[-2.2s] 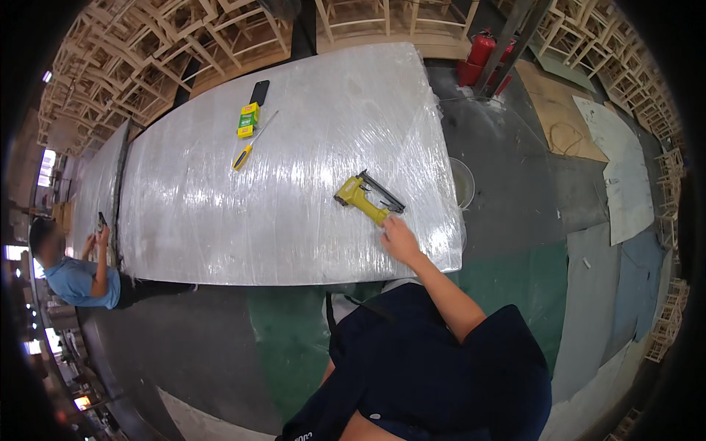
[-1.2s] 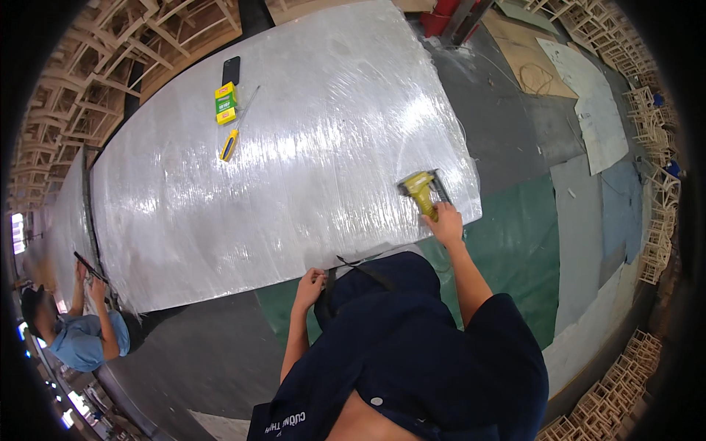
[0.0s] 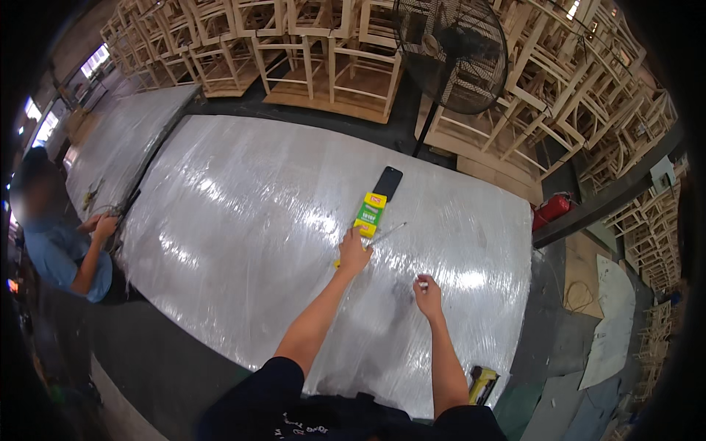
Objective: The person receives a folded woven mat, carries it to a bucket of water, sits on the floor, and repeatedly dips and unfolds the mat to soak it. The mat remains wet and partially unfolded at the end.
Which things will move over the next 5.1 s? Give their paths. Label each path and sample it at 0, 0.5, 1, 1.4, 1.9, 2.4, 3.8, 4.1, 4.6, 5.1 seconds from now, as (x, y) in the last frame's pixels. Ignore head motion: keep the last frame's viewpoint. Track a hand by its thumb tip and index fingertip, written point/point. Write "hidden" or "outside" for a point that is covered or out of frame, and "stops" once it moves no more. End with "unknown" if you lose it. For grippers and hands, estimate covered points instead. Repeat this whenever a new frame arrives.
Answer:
yellow and green staple box: (370, 215) (367, 210) (334, 191) (332, 187) (331, 193) stops
black smartphone: (387, 183) (384, 183) (347, 164) stops
yellow-handled screwdriver: (373, 244) (373, 244) (373, 244) (373, 244) (354, 275) (287, 292) (306, 208) stops
left hand: (371, 246)/(360, 226) (373, 224)/(355, 206) (340, 205)/(323, 189) (338, 197)/(318, 180) (350, 287)/(347, 276) (294, 297)/(286, 290) (341, 387)/(344, 383) (333, 421)/(334, 417) outside outside
right hand: (415, 281)/(418, 273) (383, 189)/(399, 188) (345, 175)/(359, 167) (368, 222)/(369, 223) (384, 389)/(386, 386) (383, 382)/(386, 380) (385, 376)/(387, 374) (401, 390)/(400, 388) (428, 417)/(428, 414) (427, 420)/(427, 417)

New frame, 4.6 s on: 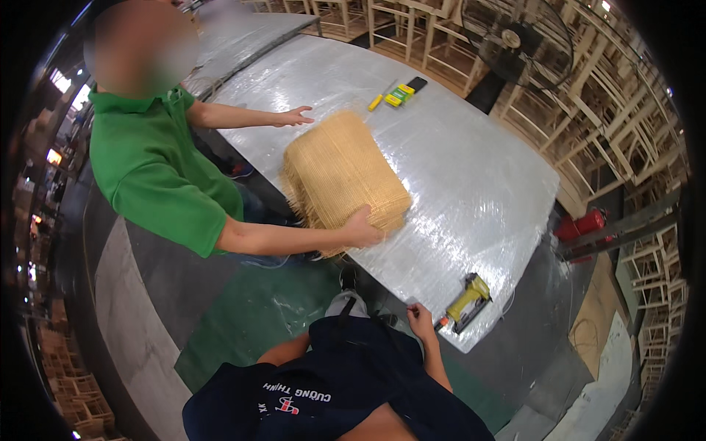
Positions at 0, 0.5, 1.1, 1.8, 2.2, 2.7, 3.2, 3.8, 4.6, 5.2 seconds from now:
stack of woven cane mats: (344, 180) (344, 180) (344, 180) (341, 185) (336, 188) (342, 186) (341, 188) (333, 194) stops
left hand: (336, 331)/(332, 336) (338, 306)/(335, 307) (298, 242)/(301, 242) (292, 203)/(298, 214) (289, 205)/(296, 217) (293, 199)/(299, 211) (290, 200)/(299, 213) (282, 198)/(288, 212) stops
right hand: (408, 308)/(409, 306) (406, 316)/(407, 313) (418, 245)/(418, 243) (383, 155)/(386, 165) (377, 155)/(374, 167) (382, 156)/(382, 172) (388, 160)/(384, 178) (379, 172)/(381, 191) (382, 169)/(374, 184) (379, 172)/(373, 187)

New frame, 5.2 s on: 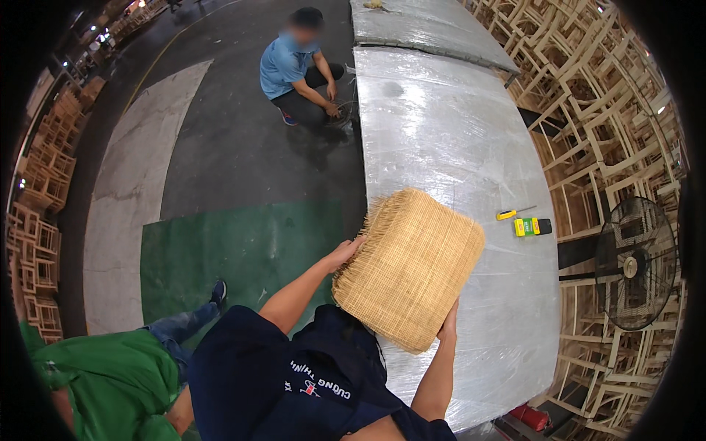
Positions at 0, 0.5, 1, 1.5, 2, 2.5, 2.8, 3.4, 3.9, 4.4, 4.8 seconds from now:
stack of woven cane mats: (409, 269) (410, 271) (404, 269) (407, 273) (404, 271) (403, 273) (404, 274) (401, 278) (424, 301) (425, 355) outside
left hand: (369, 235)/(361, 244) (372, 237)/(352, 240) (375, 242)/(364, 240) (380, 247)/(369, 244) (377, 247)/(366, 241) (377, 246)/(365, 242) (378, 248)/(365, 242) (371, 235)/(370, 250) (404, 248)/(403, 249) (431, 286)/(430, 291) (424, 394)/(421, 392)
right hand: (461, 294)/(443, 291) (459, 296)/(443, 292) (453, 301)/(439, 295) (454, 304)/(441, 297) (452, 303)/(439, 294) (451, 306)/(440, 298) (451, 304)/(438, 297) (448, 317)/(436, 308) (445, 356)/(435, 347) (433, 408)/(424, 395) outside

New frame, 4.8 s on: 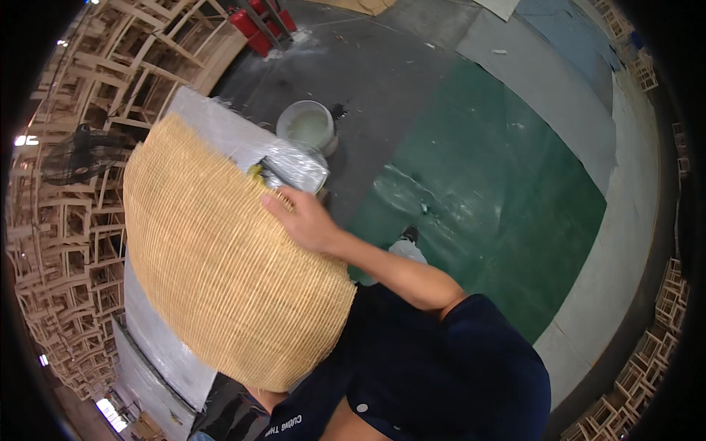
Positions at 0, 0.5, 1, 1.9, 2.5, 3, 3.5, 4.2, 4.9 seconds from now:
stack of woven cane mats: (229, 259) (436, 150) (466, 71) outside (254, 27) (231, 39) (223, 82) (240, 112) (241, 114)
left hand: (194, 299)/(204, 288) (327, 157)/(342, 154) (382, 50)/(398, 60) (276, 24)/(290, 21) (243, 63)/(250, 57) (228, 51)/(241, 64) (227, 94)/(234, 105) (250, 108)/(250, 122) (269, 95)/(268, 99)
right hand: (270, 199)/(276, 204) (530, 141)/(509, 140) (538, 65)/(523, 66) outside outside/(255, 4) (223, 16)/(228, 22) (211, 63)/(217, 67) (241, 99)/(234, 101) (258, 89)/(247, 101)

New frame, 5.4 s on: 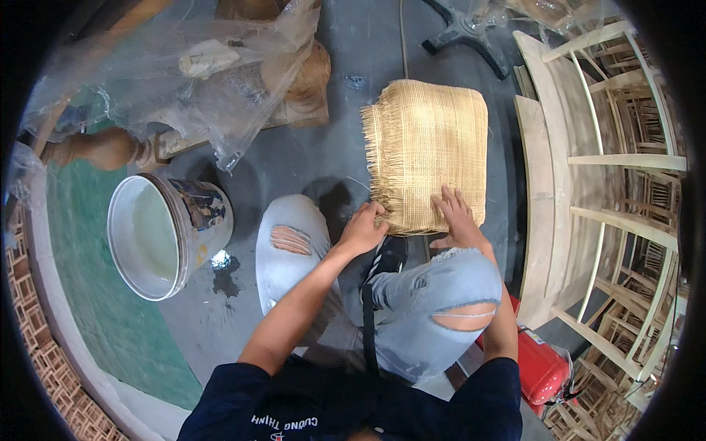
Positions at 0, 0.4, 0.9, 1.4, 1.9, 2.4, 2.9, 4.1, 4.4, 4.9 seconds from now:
stack of woven cane mats: (428, 157) (431, 152) (427, 153) (434, 147) (412, 142) (445, 157) (436, 156) (427, 168) (400, 162) (409, 162)
left hand: (385, 215)/(380, 206) (379, 172)/(373, 182) (374, 142)/(385, 156) (366, 120)/(373, 150) (367, 131)/(365, 140) (356, 148)/(356, 151) (344, 154)/(361, 159) (344, 166)/(348, 169) (314, 179)/(324, 179) (137, 286)/(153, 277)
right hand: (440, 229)/(439, 196) (495, 184)/(485, 186) (484, 188)/(461, 191) (491, 175)/(469, 178) (468, 173)/(462, 172) (520, 177)/(518, 163) (512, 171)/(510, 159) (498, 183)/(503, 175) (466, 185)/(464, 178) (448, 204)/(447, 199)

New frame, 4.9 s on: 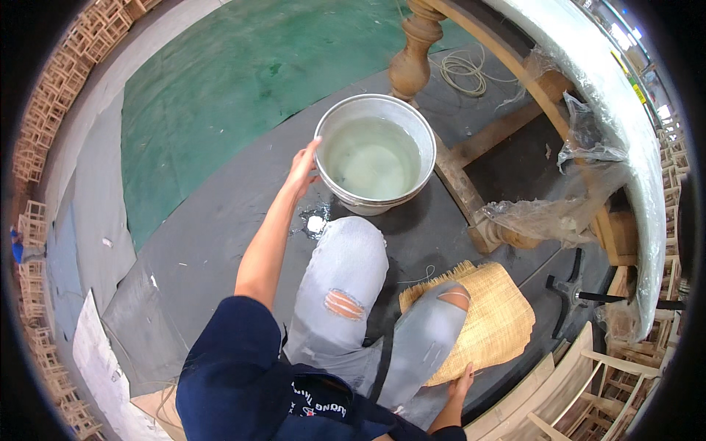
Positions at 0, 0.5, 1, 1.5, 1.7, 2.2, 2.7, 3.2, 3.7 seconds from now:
stack of woven cane mats: (481, 320) (469, 320) stops
white plastic bucket: (374, 153) (370, 154) (332, 159) (270, 166) (276, 155) (274, 174) (266, 171) stops
left hand: (311, 142)/(315, 154) (320, 153)/(320, 155) (276, 170)/(279, 165) (230, 193)/(234, 191) (236, 186)/(238, 184) (248, 197)/(261, 204) (446, 227)/(447, 223) (440, 282)/(436, 295) (452, 299)/(444, 287)
right hand: (472, 361)/(470, 358) (471, 264)/(481, 248) (345, 228)/(364, 194) (295, 192)/(308, 160) (305, 173)/(313, 148) (440, 290)/(441, 279) (475, 369)/(463, 361) (479, 372)/(460, 357) (473, 365)/(465, 361)

